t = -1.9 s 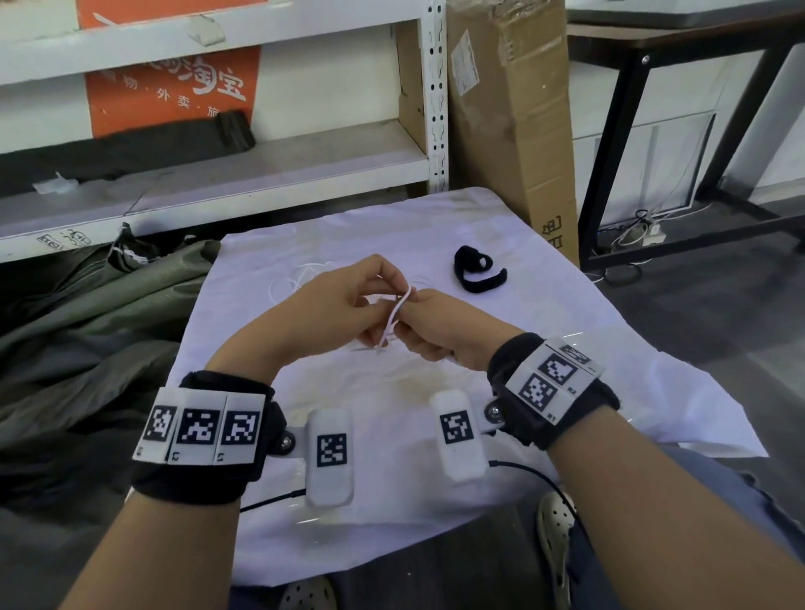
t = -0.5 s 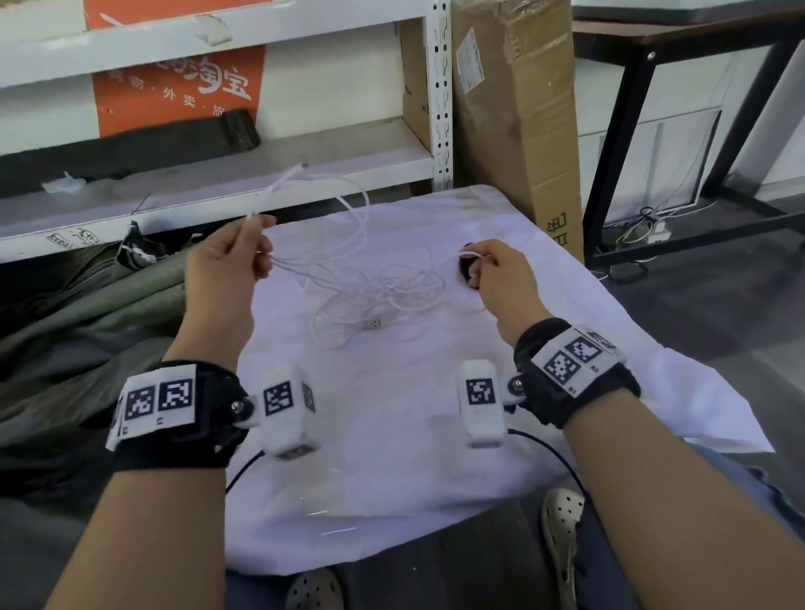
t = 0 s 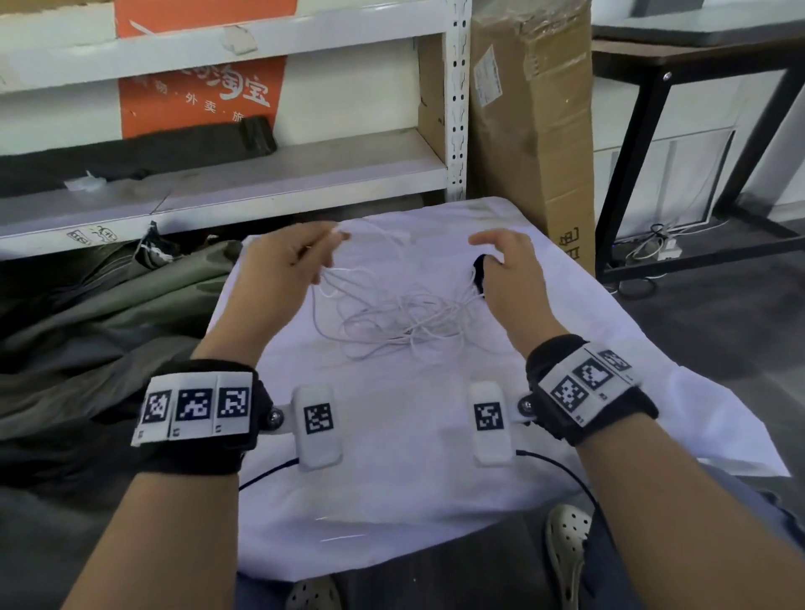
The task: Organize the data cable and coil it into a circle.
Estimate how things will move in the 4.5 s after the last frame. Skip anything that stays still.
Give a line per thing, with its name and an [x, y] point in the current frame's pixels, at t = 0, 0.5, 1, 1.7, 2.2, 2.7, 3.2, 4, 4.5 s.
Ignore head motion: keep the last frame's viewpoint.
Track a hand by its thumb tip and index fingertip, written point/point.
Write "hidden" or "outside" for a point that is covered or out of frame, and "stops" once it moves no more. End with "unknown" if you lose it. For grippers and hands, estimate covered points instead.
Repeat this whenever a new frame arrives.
white data cable: [390, 308] [391, 336] [381, 316] [421, 293] [415, 303] [342, 277] [336, 314] [331, 309] [322, 320]
left hand: [332, 229]/[345, 235] [396, 279]/[394, 289] [360, 264]/[381, 262] [408, 222]/[418, 270] [377, 327]/[371, 317] [300, 221]/[301, 222] [384, 301]/[383, 268] [370, 339]/[371, 358] [376, 356]/[363, 374]
right hand: [498, 260]/[471, 239] [408, 268]/[404, 311] [410, 290]/[384, 310] [452, 168]/[459, 196] [567, 173]/[565, 181] [582, 236]/[599, 234] [569, 229]/[567, 240] [612, 208]/[632, 210] [547, 223]/[533, 219]

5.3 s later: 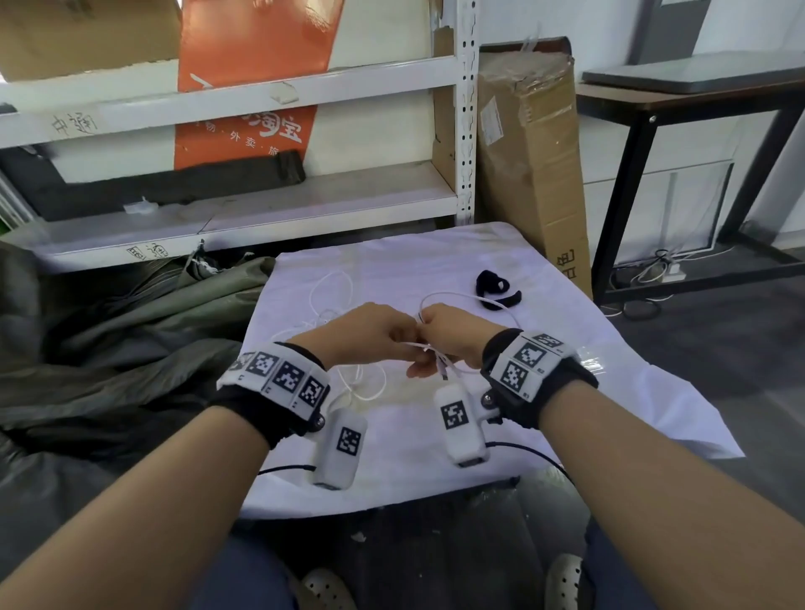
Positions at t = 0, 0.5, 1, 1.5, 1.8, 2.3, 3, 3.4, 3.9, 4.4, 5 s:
white data cable: [384, 358] [358, 354] [366, 341] [383, 319] [374, 324] [378, 326] [388, 326] [391, 328] [393, 328] [392, 336] [393, 325]
left hand: [427, 352]/[408, 352] [350, 313]/[364, 306] [342, 310]/[343, 314] [334, 328]/[343, 329] [335, 282]/[343, 273] [361, 294]/[365, 304] [366, 320]/[378, 313] [355, 314]/[375, 314] [369, 321]/[378, 306] [380, 324]/[391, 323] [368, 285]/[396, 301]
right hand: [410, 335]/[408, 352] [407, 329]/[407, 346] [428, 299]/[420, 321] [504, 268]/[486, 276] [475, 275]/[458, 286] [451, 285]/[441, 302] [467, 273]/[450, 286] [480, 272]/[463, 281] [456, 276]/[442, 289] [477, 276]/[461, 287] [444, 278]/[434, 296]

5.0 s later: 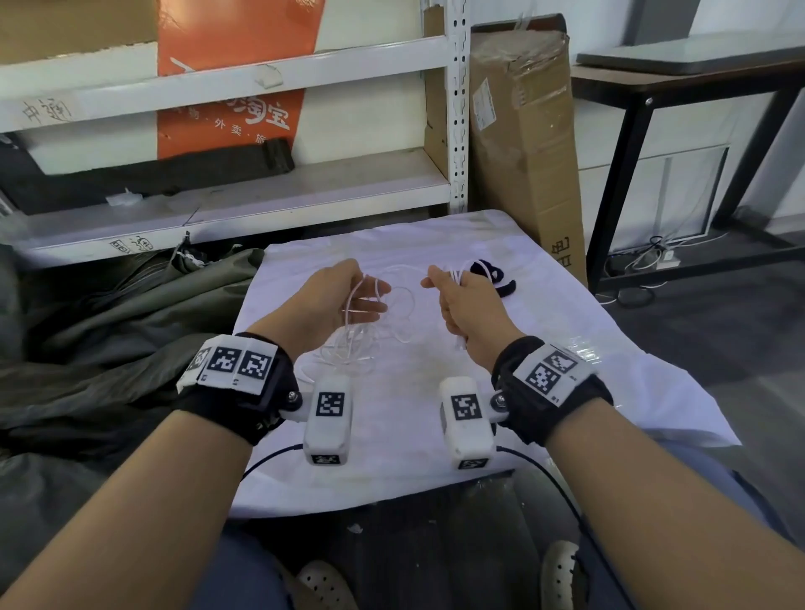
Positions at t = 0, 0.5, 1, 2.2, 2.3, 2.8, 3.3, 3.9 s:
white data cable: [384, 317] [383, 323] [383, 341] [386, 314] [380, 306] [374, 305] [382, 323] [420, 296]
left hand: [357, 277]/[386, 292] [404, 303]/[398, 274] [417, 333]/[430, 289] [344, 246]/[352, 263] [318, 233]/[331, 246] [364, 234]/[341, 266] [385, 262]/[375, 280] [403, 343]/[399, 323]
right hand: [435, 268]/[425, 287] [419, 291]/[417, 315] [396, 312]/[405, 331] [469, 284]/[450, 293] [476, 298]/[454, 294] [457, 232]/[443, 225] [394, 243]/[392, 286] [495, 194]/[474, 189]

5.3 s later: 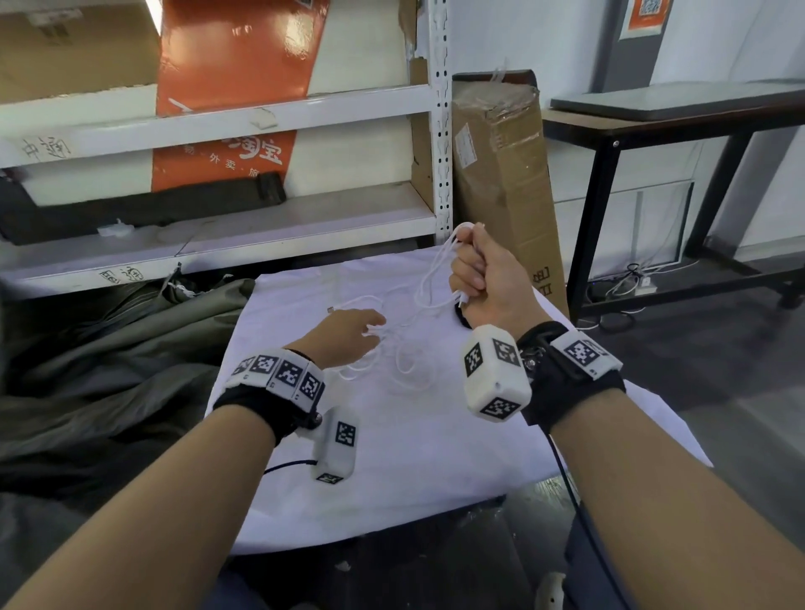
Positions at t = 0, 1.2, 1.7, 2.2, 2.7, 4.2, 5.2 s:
white data cable: [409, 321] [403, 316] [412, 319] [412, 304] [385, 314] [401, 338] [419, 305]
left hand: [378, 333]/[384, 318] [298, 352]/[302, 347] [351, 309]/[361, 280] [376, 359]/[372, 345] [302, 325]/[314, 331] [388, 265]/[402, 267] [398, 339]/[391, 356]
right hand: [478, 227]/[460, 240] [550, 218]/[524, 218] [449, 213]/[429, 232] [474, 212]/[452, 226] [554, 250]/[534, 245] [407, 273]/[407, 299] [539, 197]/[529, 202]

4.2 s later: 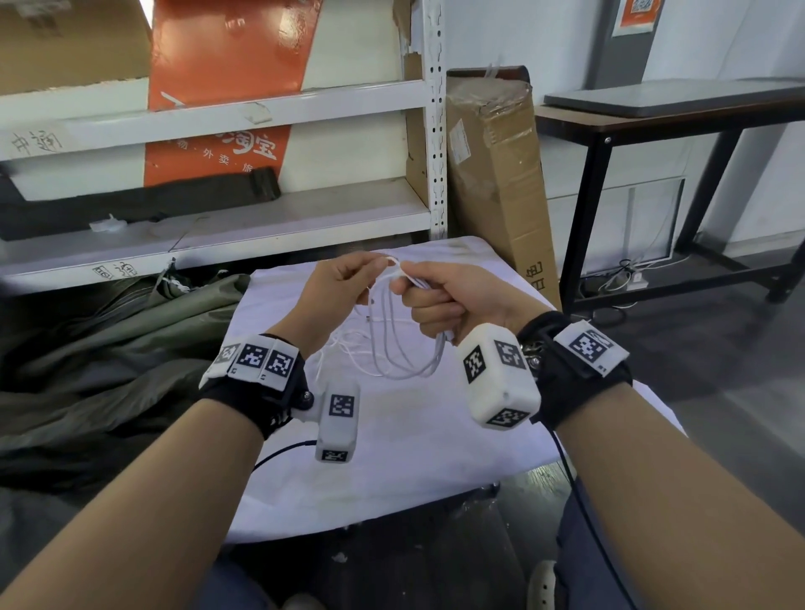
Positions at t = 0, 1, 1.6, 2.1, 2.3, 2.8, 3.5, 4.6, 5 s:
white data cable: [396, 330] [414, 297] [393, 353] [372, 380] [367, 377] [370, 374] [382, 344] [380, 354] [389, 350]
left hand: [383, 258]/[397, 260] [393, 332]/[387, 348] [377, 393]/[355, 401] [398, 357]/[390, 372] [398, 357]/[382, 364] [359, 362]/[356, 360] [364, 309]/[375, 308] [303, 335]/[326, 314] [382, 319]/[396, 313]
right hand: [401, 266]/[402, 291] [530, 191]/[520, 195] [502, 273]/[485, 265] [386, 340]/[386, 347] [392, 350]/[389, 360] [412, 318]/[408, 335] [443, 278]/[432, 295] [463, 269]/[453, 286] [432, 256]/[426, 279]

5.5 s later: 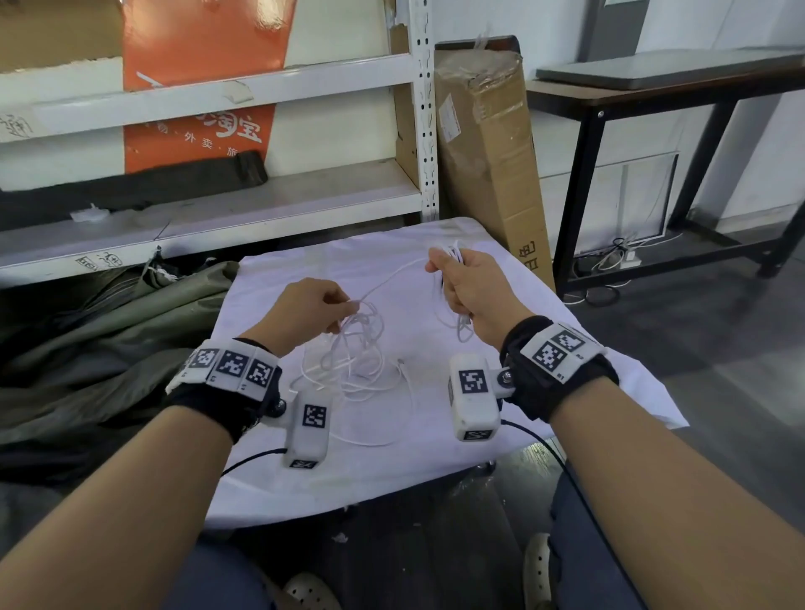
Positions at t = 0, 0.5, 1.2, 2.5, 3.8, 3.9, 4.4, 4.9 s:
white data cable: [369, 346] [366, 353] [371, 344] [387, 356] [383, 333] [387, 323] [318, 218] [361, 298]
left hand: [357, 303]/[347, 316] [346, 308]/[341, 311] [377, 282]/[380, 297] [403, 336]/[421, 310] [358, 270]/[362, 292] [328, 243]/[343, 264] [240, 189]/[267, 198] [356, 245]/[360, 270]
right hand: [437, 249]/[432, 271] [409, 285]/[418, 304] [378, 286]/[406, 306] [395, 318]/[405, 340] [424, 295]/[414, 311] [435, 286]/[422, 301] [468, 278]/[453, 263] [406, 208]/[396, 215]

